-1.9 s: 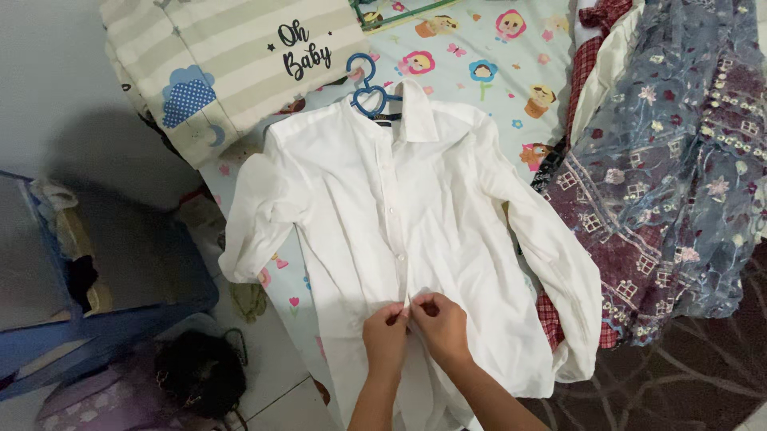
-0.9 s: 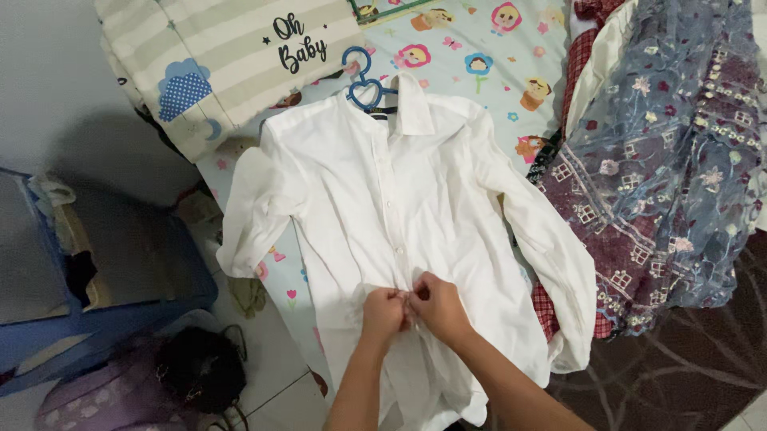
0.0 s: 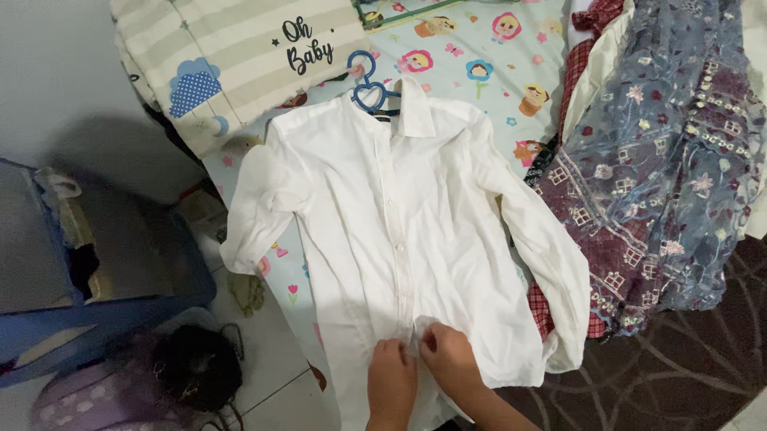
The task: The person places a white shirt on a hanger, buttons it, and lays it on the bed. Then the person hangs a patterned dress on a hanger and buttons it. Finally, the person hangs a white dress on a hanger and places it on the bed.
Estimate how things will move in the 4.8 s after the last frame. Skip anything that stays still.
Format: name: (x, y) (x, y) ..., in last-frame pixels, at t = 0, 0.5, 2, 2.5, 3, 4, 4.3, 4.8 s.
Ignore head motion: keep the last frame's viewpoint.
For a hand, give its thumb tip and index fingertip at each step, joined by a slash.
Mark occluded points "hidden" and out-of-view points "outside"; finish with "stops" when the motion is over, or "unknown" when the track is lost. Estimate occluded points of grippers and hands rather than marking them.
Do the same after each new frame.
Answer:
white button-up shirt: (405, 235) (406, 234) (408, 238) (410, 214) stops
left hand: (408, 353)/(403, 347) (403, 354)/(407, 343) (413, 346)/(415, 348) (409, 299)/(402, 302) (404, 244)/(399, 245) outside outside outside
right hand: (421, 345)/(429, 344) (418, 345)/(418, 345) (420, 345)/(428, 343) (435, 309)/(440, 308) (442, 257)/(445, 259) (474, 22)/outside (477, 12)/outside outside

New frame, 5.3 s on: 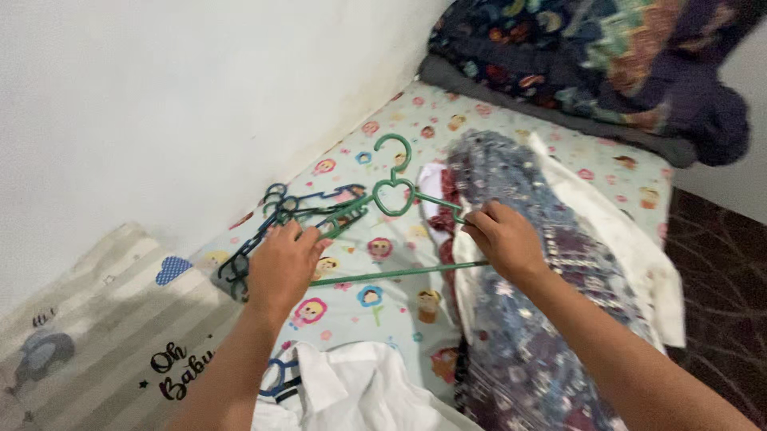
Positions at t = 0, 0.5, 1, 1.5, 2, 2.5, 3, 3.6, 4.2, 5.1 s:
green plastic hanger: (395, 231) (568, 250) (657, 257) (646, 231) (623, 243) (615, 241) (618, 236) (596, 232) (574, 228) outside
sheer blue floral patterned dress: (539, 293) (539, 293) (539, 293) (539, 293) (562, 312) (549, 348) (551, 359) (561, 360) (582, 365) (632, 317)
left hand: (329, 243)/(313, 241) (487, 261)/(469, 246) (576, 257)/(557, 243) (485, 259)/(478, 261) (560, 331)/(551, 330) (564, 382)/(548, 385) (568, 297)/(538, 283) (580, 324)/(575, 316) (593, 276)/(608, 276) (521, 160)/(520, 147)
right hand: (466, 230)/(470, 221) (679, 273)/(703, 272) outside outside (727, 273)/(752, 279) (715, 272)/(738, 277) (715, 272)/(733, 275) (684, 273)/(706, 282) (645, 307)/(662, 292) outside

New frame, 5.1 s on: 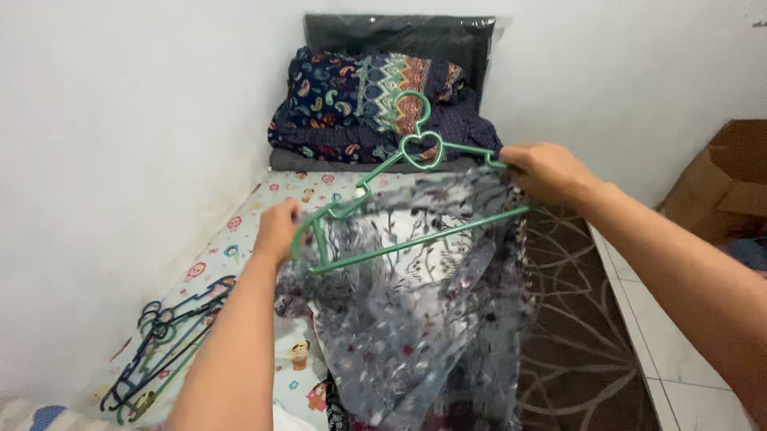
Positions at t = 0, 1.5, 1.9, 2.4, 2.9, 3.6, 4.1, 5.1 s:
green plastic hanger: (419, 189) (431, 96) (446, 79) (392, 65) (386, 85) (402, 40) (415, 27) (392, 8)
sheer blue floral patterned dress: (413, 299) (446, 269) (439, 266) (419, 259) (413, 260) (421, 248) (417, 241) (391, 229)
left hand: (303, 223)/(299, 216) (358, 52)/(365, 61) (366, 77)/(357, 45) (299, 65)/(291, 38) (305, 61)/(287, 64) (321, 39)/(315, 50) (330, 21)/(313, 38) (152, 126)/(227, 139)
right hand: (511, 173)/(507, 166) (576, 61)/(568, 56) (599, 62)/(586, 53) (561, 103)/(594, 69) (571, 78)/(575, 65) (541, 58)/(546, 55) (541, 43)/(532, 48) outside/(538, 6)

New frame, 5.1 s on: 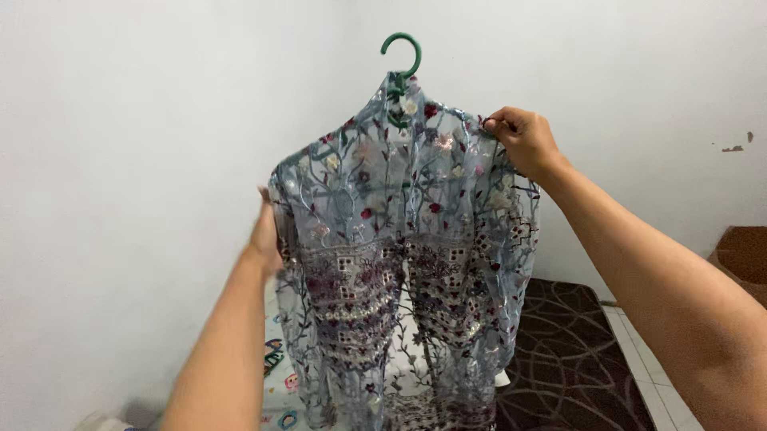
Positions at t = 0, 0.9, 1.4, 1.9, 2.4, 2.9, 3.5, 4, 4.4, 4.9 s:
green plastic hanger: (401, 134) (255, 194) (188, 372) outside outside outside stops
sheer blue floral patterned dress: (401, 257) (310, 317) outside outside outside outside outside outside outside outside
left hand: (265, 197)/(301, 205) (240, 385)/(262, 386) outside outside outside outside outside outside outside outside
right hand: (488, 124)/(486, 128) (352, 146)/(353, 150) (261, 317)/(273, 320) (261, 395)/(266, 397) (269, 425)/(258, 398) outside/(255, 411) outside outside outside outside

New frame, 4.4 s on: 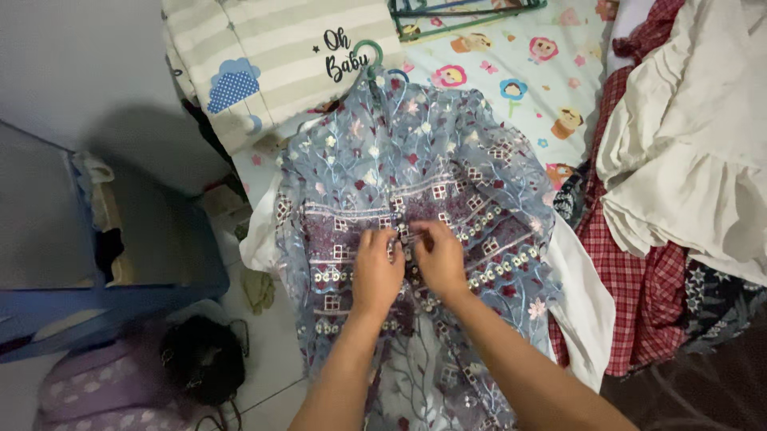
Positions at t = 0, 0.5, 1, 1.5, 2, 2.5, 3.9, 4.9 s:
sheer blue floral patterned dress: (407, 245) (402, 238) (402, 235) (399, 229) (400, 232) (400, 233) stops
left hand: (400, 248)/(393, 238) (398, 222)/(377, 205) (390, 213)/(378, 210) (390, 195)/(382, 197) (389, 205)/(384, 203) (392, 207)/(389, 204) (392, 222)/(389, 217) (393, 207)/(388, 209)
right hand: (420, 240)/(418, 230) (410, 212)/(411, 205) (397, 203)/(399, 196) (401, 215)/(403, 210) (397, 207)/(400, 206) (399, 205)/(399, 206) (401, 219)/(401, 216) (398, 213)/(399, 208)

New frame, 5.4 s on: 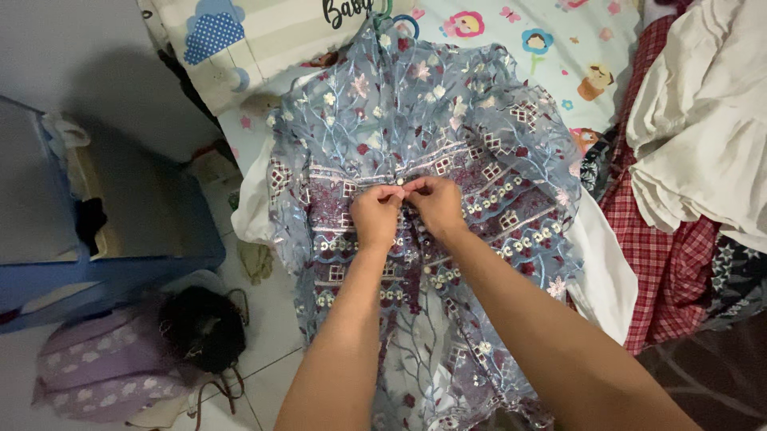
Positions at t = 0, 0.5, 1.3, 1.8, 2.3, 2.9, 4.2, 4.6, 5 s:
left hand: (401, 193)/(399, 190) (401, 196)/(398, 196) (397, 194)/(398, 197) (400, 214)/(394, 203) (401, 212)/(396, 210) (400, 209)/(395, 208) (403, 208)/(400, 208) (398, 200)/(398, 203) (403, 234)/(400, 220)
right hand: (407, 193)/(407, 188) (407, 189)/(408, 191) (408, 193)/(411, 181) (416, 208)/(419, 200) (415, 218)/(417, 210) (408, 210)/(412, 205) (409, 204)/(414, 197) (416, 211)/(415, 202) (411, 225)/(415, 216)

